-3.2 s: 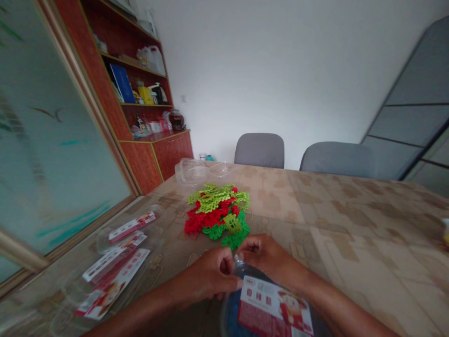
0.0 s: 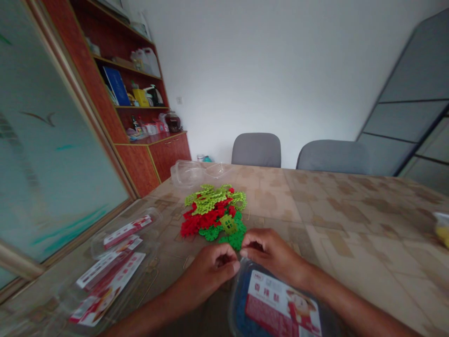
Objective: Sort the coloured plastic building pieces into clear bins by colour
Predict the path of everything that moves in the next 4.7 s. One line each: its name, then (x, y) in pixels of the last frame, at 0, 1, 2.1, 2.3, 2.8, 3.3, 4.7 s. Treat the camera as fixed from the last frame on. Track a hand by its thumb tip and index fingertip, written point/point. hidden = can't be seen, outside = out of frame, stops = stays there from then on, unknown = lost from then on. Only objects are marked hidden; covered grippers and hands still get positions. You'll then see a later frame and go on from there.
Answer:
clear lid with red and white label: (279, 303) (284, 317) (291, 320) (287, 316) (266, 291) (259, 282) (107, 255)
clear rounded plastic tub: (275, 315) (278, 325) (284, 325) (279, 323) (266, 319) (266, 319) (260, 309)
bunch of blue building pieces: (263, 320) (262, 329) (270, 329) (269, 327) (263, 320) (263, 320) (259, 311)
left hand: (241, 265)/(234, 272) (237, 307)/(237, 283) (251, 296)/(242, 293) (243, 286)/(234, 286) (231, 243)/(222, 255) (221, 234)/(216, 248) (73, 250)/(71, 246)
right hand: (241, 252)/(243, 260) (245, 254)/(250, 263) (275, 250)/(270, 286) (284, 250)/(267, 279) (301, 226)/(281, 243) (288, 260)/(279, 278) (275, 288)/(296, 305)

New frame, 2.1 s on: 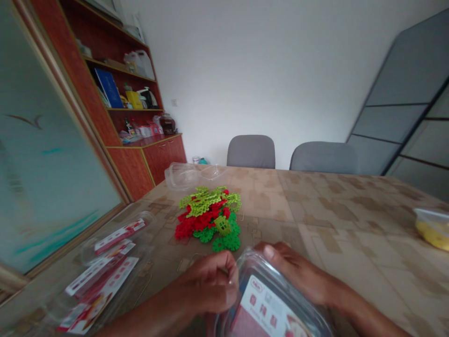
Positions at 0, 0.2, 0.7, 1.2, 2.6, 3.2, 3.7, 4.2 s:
clear lid with red and white label: (274, 309) (268, 305) (253, 283) (246, 272) (120, 241) stops
clear rounded plastic tub: (272, 318) (268, 317) (256, 314) (256, 314) (254, 304) (249, 289) (191, 179) (190, 177)
bunch of blue building pieces: (260, 323) (259, 321) (253, 315) (253, 315) (251, 309) (246, 296) (187, 179) (211, 193)
left hand: (241, 292)/(234, 291) (234, 283)/(226, 284) (223, 243)/(215, 255) (213, 234)/(209, 249) (61, 257)/(59, 252) (223, 267)/(237, 247) (181, 178)/(180, 163) (190, 188)/(194, 172)
right hand: (265, 248)/(261, 284) (274, 247)/(258, 276) (290, 224)/(272, 241) (276, 256)/(269, 275) (266, 286)/(287, 301) (254, 252)/(261, 278) (267, 226)/(261, 233) (264, 232)/(260, 240)

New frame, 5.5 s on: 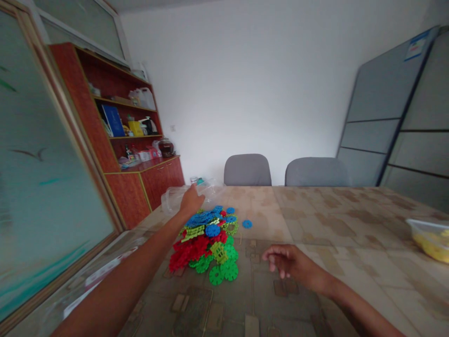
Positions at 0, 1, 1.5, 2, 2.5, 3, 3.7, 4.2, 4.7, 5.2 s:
plain clear lid: (430, 227) (430, 227) (383, 250) (357, 263) (254, 321) (236, 324) (240, 332) (237, 334) (240, 333) (244, 325)
clear rectangular plastic tub: (431, 241) (431, 241) (383, 259) (355, 270) (255, 332) (237, 334) outside outside outside (245, 334)
bunch of yellow building pieces: (432, 245) (432, 245) (378, 260) (347, 268) (252, 335) outside outside outside outside (242, 336)
left hand: (206, 191)/(203, 185) (379, 330)/(397, 315) (417, 308)/(408, 269) (362, 308)/(339, 235) outside/(248, 297) (216, 336)/(223, 288) (209, 309)/(211, 305) (209, 314)/(208, 311) (209, 314)/(206, 306) (211, 307)/(209, 296)

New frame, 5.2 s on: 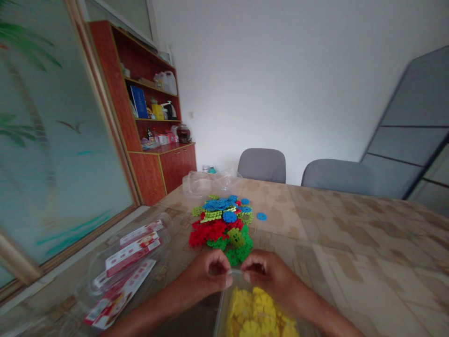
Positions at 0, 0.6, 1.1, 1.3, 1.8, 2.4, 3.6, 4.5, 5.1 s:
plain clear lid: (261, 305) (266, 313) (266, 309) (267, 308) (268, 306) (269, 305) (267, 304) (263, 297) (262, 302)
clear rectangular plastic tub: (261, 313) (266, 322) (266, 317) (268, 316) (269, 315) (270, 315) (269, 314) (266, 312) (265, 317)
bunch of yellow building pieces: (258, 315) (267, 317) (271, 312) (272, 311) (273, 309) (271, 303) (270, 306) (271, 315) (273, 320)
left hand: (231, 283)/(228, 274) outside outside outside outside outside (295, 319)/(304, 326) outside/(298, 304) outside/(306, 301)

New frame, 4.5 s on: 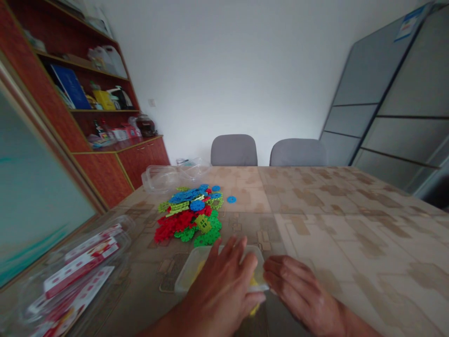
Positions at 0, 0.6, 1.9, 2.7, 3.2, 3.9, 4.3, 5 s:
plain clear lid: (221, 270) (221, 274) (221, 285) (226, 290) (227, 290) (231, 290) stops
clear rectangular plastic tub: (223, 282) (223, 286) (223, 292) (227, 297) stops
bunch of yellow building pieces: (228, 283) (229, 286) (230, 294) (238, 302) (234, 298) (237, 297) (236, 297) (230, 298)
left hand: (257, 294)/(253, 267) (250, 302)/(261, 262) (223, 333)/(241, 260) (229, 324)/(257, 269) (213, 310)/(238, 267) (220, 311)/(241, 271) (219, 303)/(240, 266) (219, 317)/(227, 266)
right hand: (282, 294)/(263, 282) (274, 300)/(260, 295) (265, 286)/(255, 288) (258, 272)/(260, 276) (254, 266)/(251, 272) (257, 264)/(252, 264) (256, 260)/(252, 267) (249, 251)/(254, 266)

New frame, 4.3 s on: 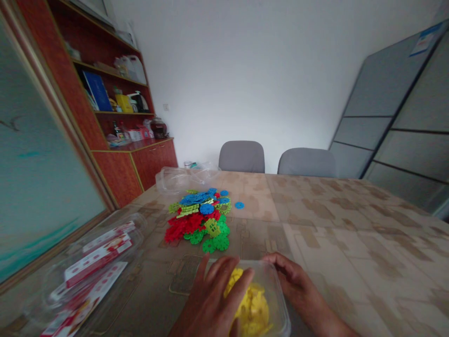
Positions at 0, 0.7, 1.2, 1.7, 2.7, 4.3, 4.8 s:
plain clear lid: (240, 297) (239, 295) (241, 295) (246, 293) (218, 255) (137, 211) (136, 205)
clear rectangular plastic tub: (241, 304) (240, 303) (242, 303) (244, 303) (242, 290) hidden (226, 254)
bunch of yellow building pieces: (246, 304) (240, 305) (241, 305) (245, 305) (243, 292) hidden (228, 261)
left hand: (228, 309)/(250, 274) (227, 324)/(237, 272) (229, 324)/(237, 275) outside/(239, 275) (204, 265)/(219, 242) (140, 215)/(145, 214) (194, 242)/(213, 230)
right hand: (267, 268)/(262, 276) (259, 259)/(264, 274) (257, 262)/(250, 273) (255, 258)/(263, 277) (259, 268)/(261, 279) unknown

